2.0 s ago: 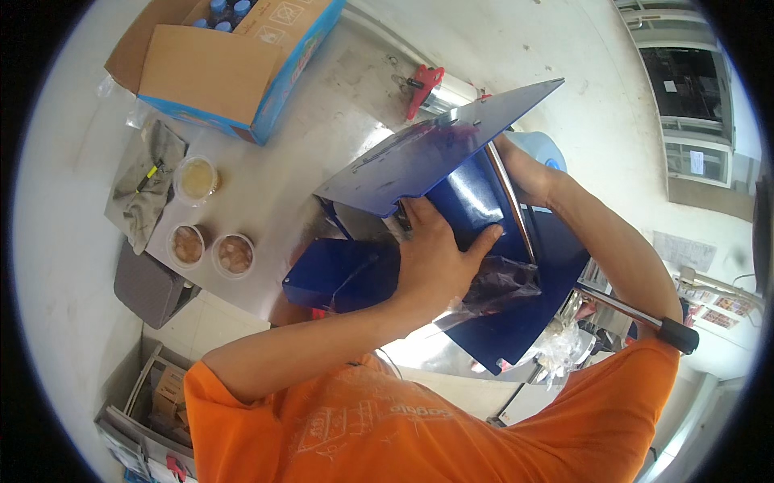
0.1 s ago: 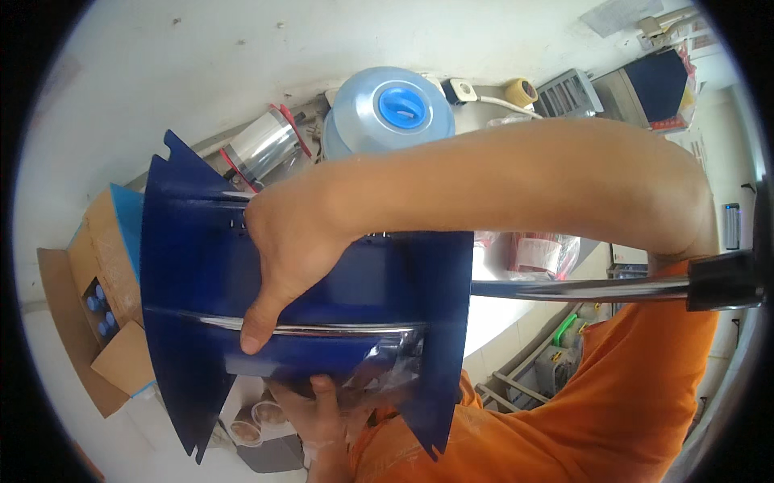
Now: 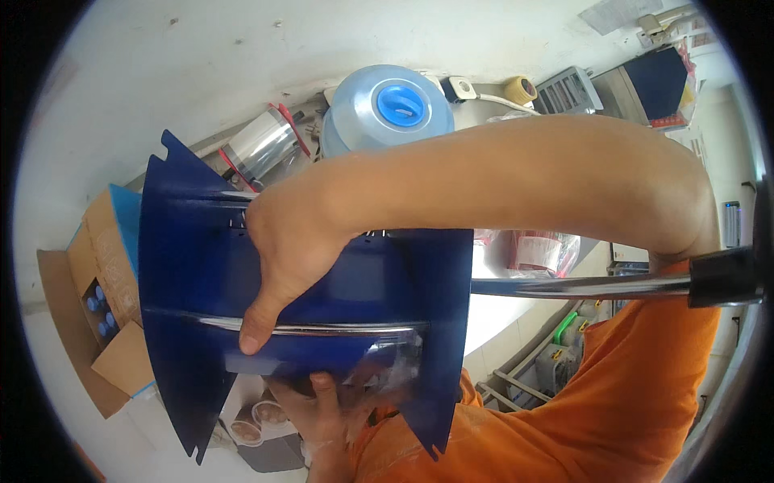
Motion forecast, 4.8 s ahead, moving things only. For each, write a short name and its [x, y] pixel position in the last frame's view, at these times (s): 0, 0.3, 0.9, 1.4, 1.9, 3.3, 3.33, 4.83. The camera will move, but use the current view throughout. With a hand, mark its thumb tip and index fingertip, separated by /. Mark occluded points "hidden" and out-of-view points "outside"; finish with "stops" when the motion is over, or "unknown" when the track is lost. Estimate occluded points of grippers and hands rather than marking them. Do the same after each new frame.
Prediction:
blue metal cover of cup sealer: [324, 307] [321, 293] [323, 298] [310, 304] [300, 300] [291, 303] [292, 299] [295, 283]
left hand: [317, 373]/[263, 349] [307, 351]/[260, 333] [296, 348]/[267, 336] [310, 354]/[270, 345] [323, 363]/[252, 351] [333, 367]/[308, 341] [336, 366]/[310, 339] [329, 331]/[330, 309]
right hand: [258, 358]/[306, 278] [248, 348]/[301, 276] [221, 327]/[273, 282] [225, 326]/[298, 278] [220, 320]/[284, 270] [267, 292]/[301, 224] [268, 291]/[300, 226] [269, 232]/[295, 205]

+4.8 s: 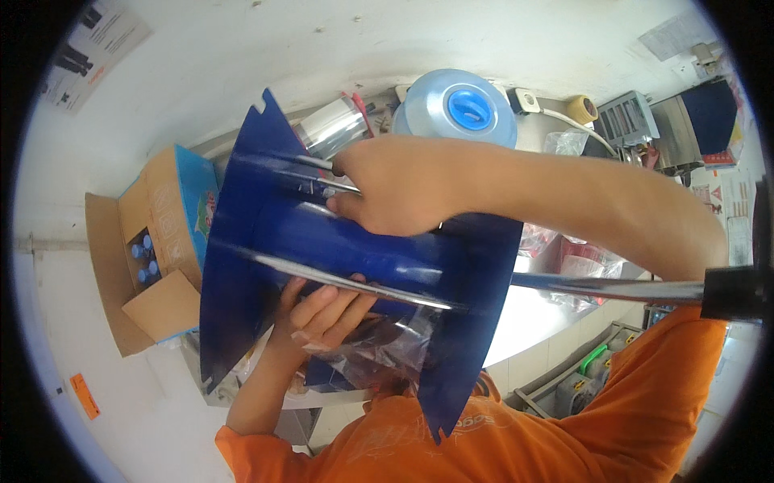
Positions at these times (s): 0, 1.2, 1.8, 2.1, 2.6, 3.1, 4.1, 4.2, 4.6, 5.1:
blue metal cover of cup sealer: [351, 260] [359, 264] [351, 303] [351, 296] [357, 288] [369, 289] [370, 294] [366, 290] [369, 291] [364, 297]
left hand: [372, 311]/[378, 290] [314, 319]/[266, 303] [341, 367]/[278, 358] [375, 344]/[291, 340] [378, 382]/[305, 354] [379, 379]/[320, 349] [370, 349]/[300, 343] [373, 345]/[304, 343] [366, 367]/[315, 356] [363, 353]/[318, 350]
right hand: [338, 209]/[362, 189] [453, 270]/[463, 219] [393, 202]/[371, 196] [369, 213]/[358, 208] [364, 213]/[360, 205] [401, 230]/[400, 222] [405, 235]/[395, 219] [402, 235]/[375, 209] [410, 234]/[403, 234] [406, 236]/[399, 232]

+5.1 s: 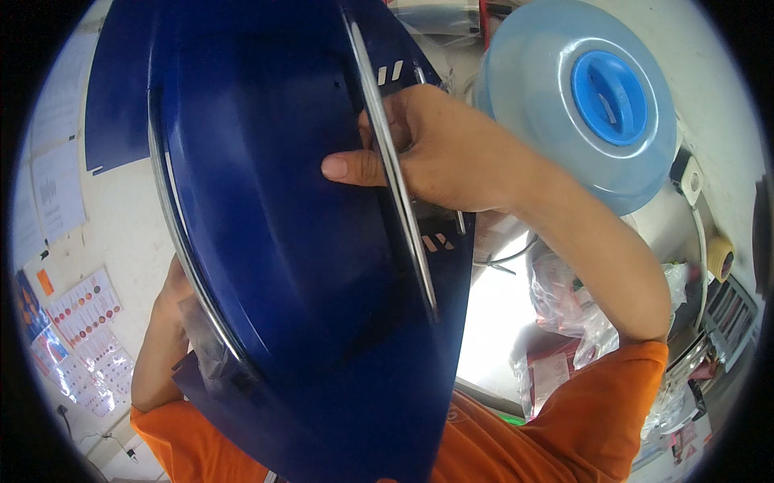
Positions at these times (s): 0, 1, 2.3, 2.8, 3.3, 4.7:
blue metal cover of cup sealer: [260, 205] [263, 196] [290, 189] [264, 185] [260, 179] [264, 169]
left hand: [218, 255]/[224, 214] [235, 213]/[245, 203] [244, 204]/[261, 197] [241, 195]/[261, 188] [191, 181]/[241, 171] [213, 179]/[256, 177]
right hand: [336, 179]/[370, 165] [323, 206]/[355, 170] [360, 169]/[392, 166] [353, 165]/[379, 140] [329, 217]/[341, 120] [344, 128]/[367, 122]

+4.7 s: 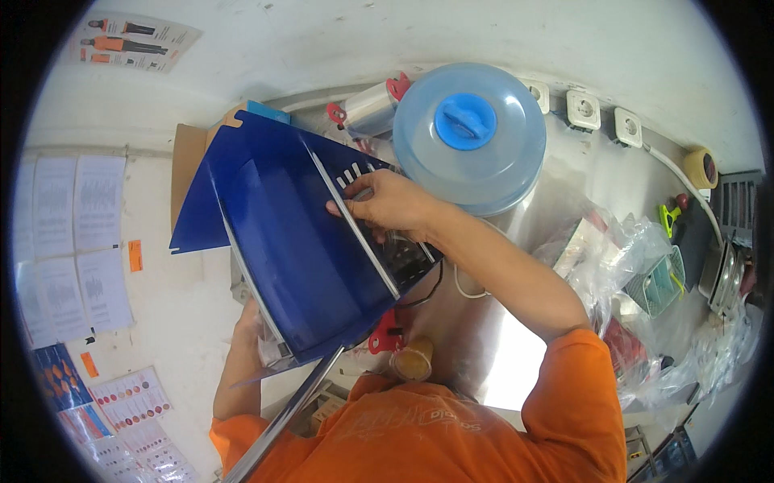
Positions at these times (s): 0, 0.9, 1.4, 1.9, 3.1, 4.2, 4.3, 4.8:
blue metal cover of cup sealer: [290, 256] [297, 261] [294, 255] [303, 262] [283, 272] [259, 224] [293, 213] [370, 232]
left hand: [254, 272]/[287, 272] [272, 272]/[299, 276] [275, 272]/[296, 271] [279, 309]/[272, 286] [258, 306]/[250, 287] [277, 271]/[280, 236] [308, 266]/[310, 241] [302, 344]/[333, 323]
right hand: [328, 212]/[345, 208] [333, 217]/[355, 221] [315, 229]/[346, 222] [312, 228]/[347, 223] [304, 241]/[334, 228] [273, 234]/[305, 170] [302, 234]/[337, 179] [349, 231]/[403, 152]

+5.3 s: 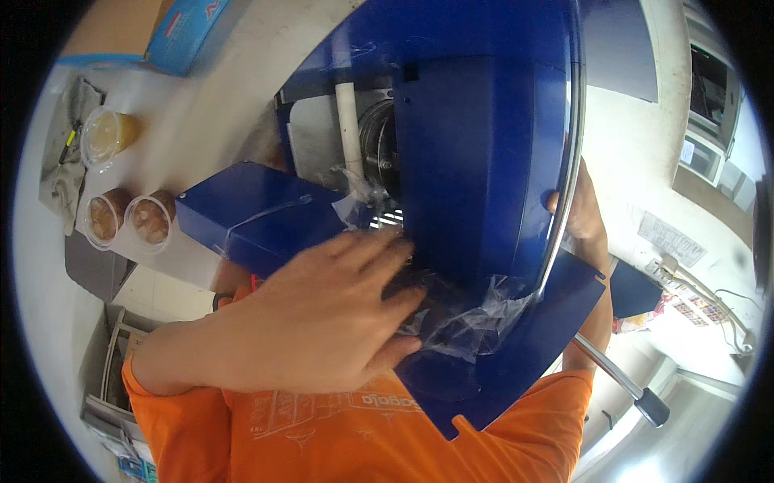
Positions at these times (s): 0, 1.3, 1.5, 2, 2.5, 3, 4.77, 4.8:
blue metal cover of cup sealer: [478, 175] [483, 169] [480, 164] [480, 153] [481, 162] [481, 168] hidden hidden
left hand: [406, 339]/[417, 274] [416, 317]/[414, 275] [418, 306]/[420, 261] [490, 276]/[429, 167] [481, 276]/[425, 171] [473, 271]/[414, 161] [276, 337]/[278, 308] [265, 335]/[265, 307]
right hand: [549, 202]/[539, 123] [541, 200]/[537, 123] [547, 202]/[538, 125] [556, 206]/[542, 155] [563, 179]/[537, 146] [566, 160]/[521, 138] [377, 224]/[381, 210] [384, 224]/[389, 212]

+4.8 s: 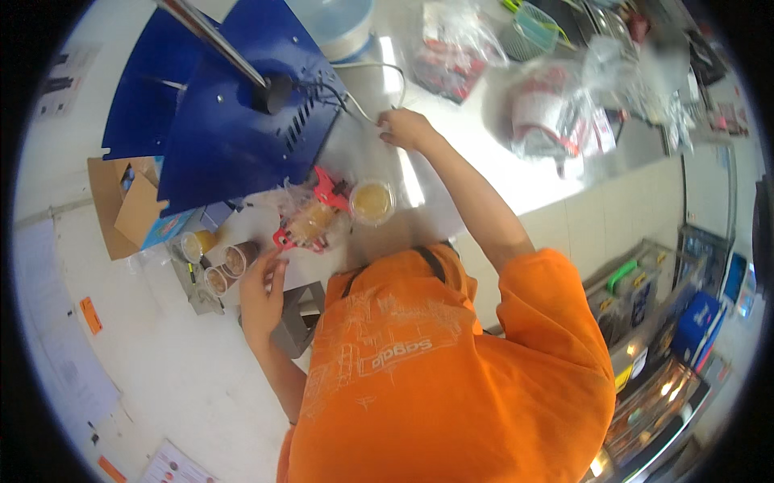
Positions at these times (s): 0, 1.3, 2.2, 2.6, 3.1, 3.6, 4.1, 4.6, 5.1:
small metal screw: hidden hidden [334, 261] [219, 268] [347, 164] [390, 52] [285, 64] [285, 83] [284, 128]
left hand: [281, 269]/[278, 251] [210, 268]/[209, 265] [176, 285]/[172, 282] [217, 268]/[214, 262] [332, 181]/[339, 166] [340, 180]/[338, 166] [126, 293]/[114, 311] [120, 299]/[108, 316] [108, 316]/[104, 322]
right hand: [384, 138]/[383, 126] [414, 211]/[421, 211] [318, 257]/[324, 255] [218, 297]/[215, 273] [366, 177]/[367, 164] [389, 59]/[391, 58] [288, 62]/[292, 65] [288, 85]/[295, 87] [287, 128]/[293, 126]

